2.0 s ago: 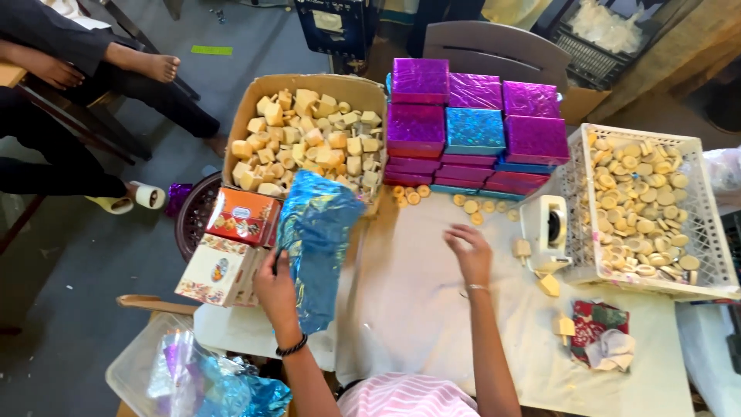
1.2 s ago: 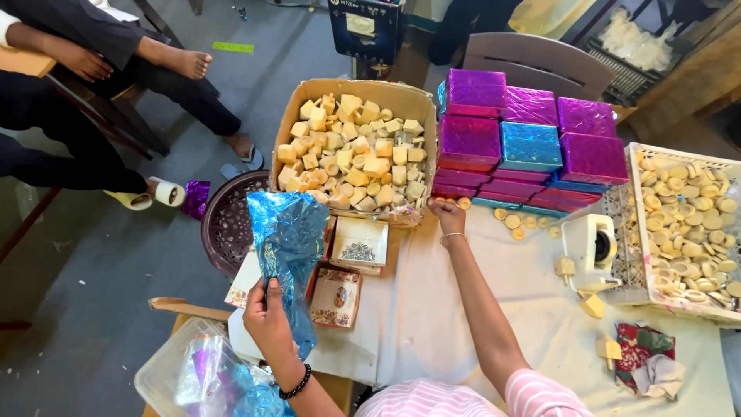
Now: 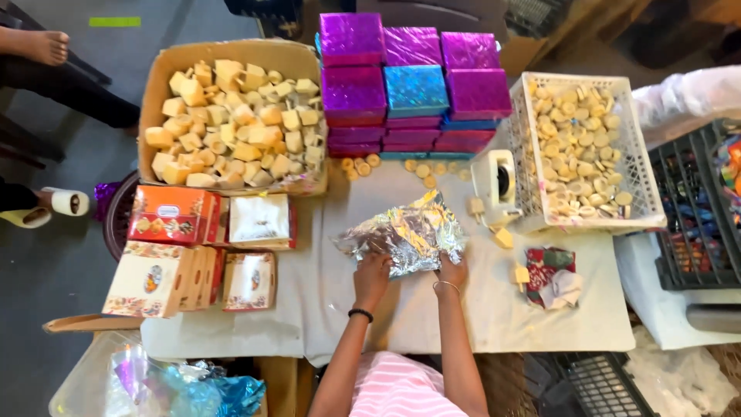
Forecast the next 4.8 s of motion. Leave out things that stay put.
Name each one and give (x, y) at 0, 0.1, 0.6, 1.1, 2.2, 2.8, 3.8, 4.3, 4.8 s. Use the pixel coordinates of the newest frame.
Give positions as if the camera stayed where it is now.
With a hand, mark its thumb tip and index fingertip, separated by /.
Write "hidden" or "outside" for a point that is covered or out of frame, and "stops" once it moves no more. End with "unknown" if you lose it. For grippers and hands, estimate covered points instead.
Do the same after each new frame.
left hand: (390, 264)/(388, 258) (386, 262)/(384, 256) (394, 255)/(380, 236) (404, 252)/(399, 232) (436, 253)/(433, 229) (436, 250)/(434, 228) (424, 252)/(422, 228) (412, 246)/(410, 228) (386, 233)/(381, 212)
right hand: (444, 250)/(448, 247) (451, 250)/(484, 243) (421, 252)/(430, 226) (416, 234)/(422, 216) (441, 224)/(451, 204) (443, 210)/(445, 209) (387, 247)/(397, 224) (409, 234)/(416, 219) (422, 230)/(432, 210)

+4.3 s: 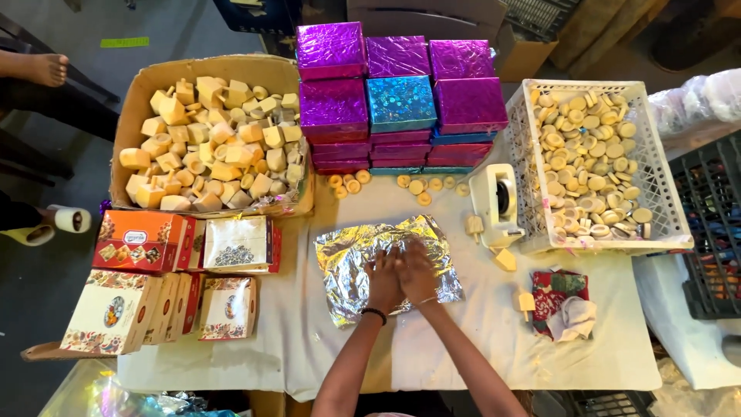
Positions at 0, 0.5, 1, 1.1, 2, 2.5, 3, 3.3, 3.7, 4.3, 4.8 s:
blue and silver foil wrapping sheet: (386, 266) (387, 266) (384, 262) (385, 257) (390, 257) (391, 252) (389, 255) (385, 254) (383, 262) (385, 256) (372, 245)
left hand: (402, 273)/(401, 253) (372, 260)/(367, 238) (369, 259)/(364, 236) (370, 258)/(364, 235) (382, 227)/(372, 220) (372, 222)/(369, 219) (401, 262)/(397, 242) (394, 265)/(389, 240) (361, 257)/(358, 234) (362, 266)/(364, 244) (336, 306)/(335, 278)
right hand: (398, 261)/(407, 244) (412, 257)/(423, 236) (419, 234)/(432, 211) (426, 228)/(442, 209) (428, 215)/(431, 215) (432, 216)/(436, 217) (430, 217)/(438, 211) (388, 248)/(392, 227) (408, 249)/(417, 225) (413, 244)/(420, 220) (273, 281)/(258, 255)

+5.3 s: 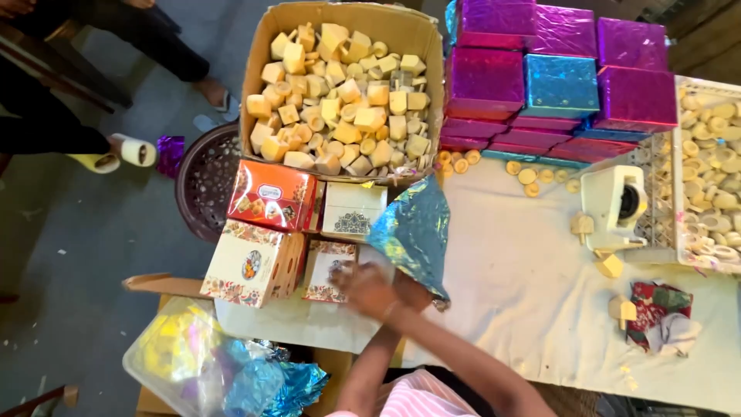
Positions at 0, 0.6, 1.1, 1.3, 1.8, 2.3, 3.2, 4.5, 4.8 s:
blue and silver foil wrapping sheet: (413, 235) (412, 235) (406, 230) (442, 250) (468, 228) (476, 229) (485, 224) (493, 228) (492, 226)
small white and red floral box: (330, 272) (332, 273) (394, 284) (427, 280) (494, 243) (518, 226) (493, 226) stops
left hand: (434, 276)/(430, 252) (434, 287)/(428, 266) (429, 285)/(428, 274) (438, 285)/(429, 260) (453, 292)/(453, 264) (515, 293)/(506, 270) (464, 278)/(445, 273) (444, 274)/(457, 264) (446, 264)/(450, 259)
right hand: (349, 302)/(336, 278) (346, 303)/(326, 274) (407, 310)/(405, 284) (436, 308)/(443, 291) (488, 271)/(498, 247) (532, 242)/(533, 235) (530, 261)/(539, 252) (545, 272)/(535, 266) (543, 270)/(542, 266)

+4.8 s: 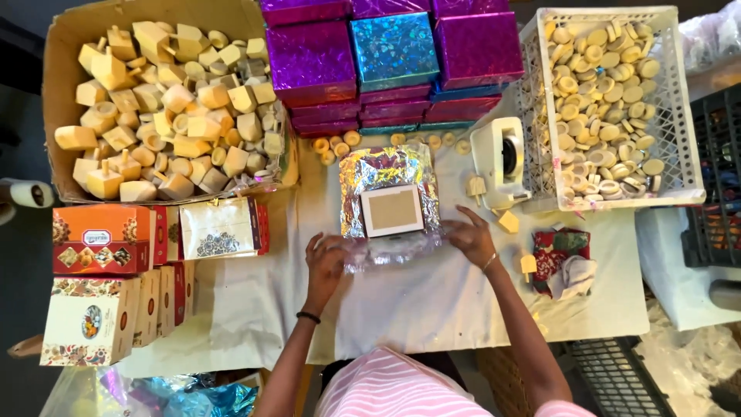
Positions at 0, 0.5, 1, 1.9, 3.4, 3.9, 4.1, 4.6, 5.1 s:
blue and silver foil wrapping sheet: (389, 208) (386, 198) (388, 188) (390, 192) (390, 188) (393, 187) (394, 198) stops
small white and red floral box: (391, 211) (391, 211) (389, 191) (392, 191) (387, 184) (391, 182) hidden hidden hidden
left hand: (346, 261)/(347, 256) (345, 228)/(330, 222) (378, 207)/(371, 182) (376, 202)/(369, 173) (363, 170)/(341, 139) (376, 172)/(371, 155) (383, 191)/(384, 186) (377, 202)/(381, 192) (382, 207)/(382, 197)
right hand: (449, 240)/(447, 237) (436, 216)/(438, 211) (403, 206)/(401, 174) (390, 158)/(381, 154) (369, 237)/(375, 196) (372, 238)/(377, 195) (370, 237)/(376, 196) (372, 240)/(381, 203) (375, 236)/(383, 207)

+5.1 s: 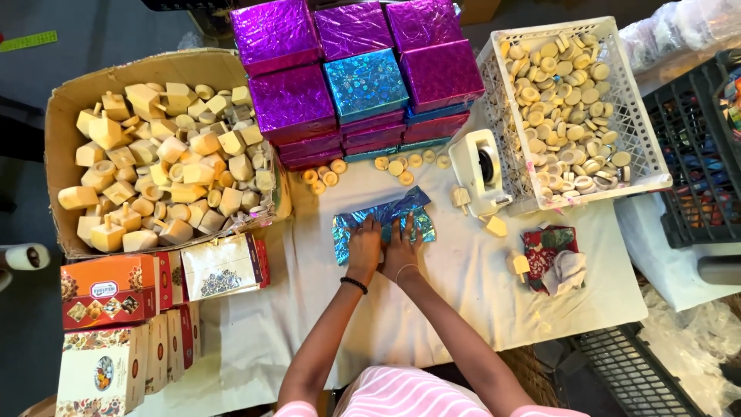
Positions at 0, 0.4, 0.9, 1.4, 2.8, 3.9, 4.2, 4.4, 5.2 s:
left hand: (376, 237)/(375, 227) (377, 240)/(380, 237) (397, 249)/(386, 239) (384, 250)/(386, 237) (346, 212)/(330, 211) (380, 244)/(380, 226) (381, 248)/(381, 229) (381, 251)/(376, 229) (385, 258)/(380, 235)
right hand: (373, 265)/(378, 236) (370, 267)/(382, 229) (385, 264)/(389, 238) (419, 230)/(410, 223) (380, 253)/(385, 220) (392, 271)/(392, 234) (447, 255)/(447, 238) (505, 214)/(509, 202) (503, 217)/(507, 218)

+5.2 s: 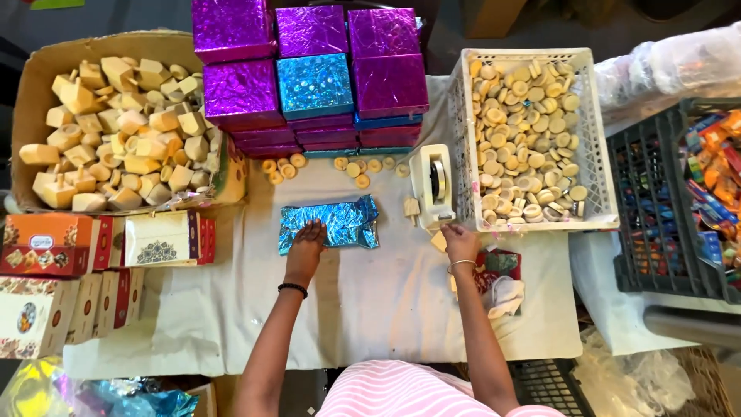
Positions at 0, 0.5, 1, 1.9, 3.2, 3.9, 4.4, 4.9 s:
blue and silver foil wrapping sheet: (329, 225) (330, 225) (332, 227) (338, 237) (337, 247) stops
right hand: (443, 225)/(448, 226) (352, 246)/(360, 240) (337, 231)/(368, 201) (322, 258)/(354, 218) (354, 225)/(349, 200) (345, 252)/(338, 212) (335, 232)/(343, 220) (335, 231)/(341, 223)

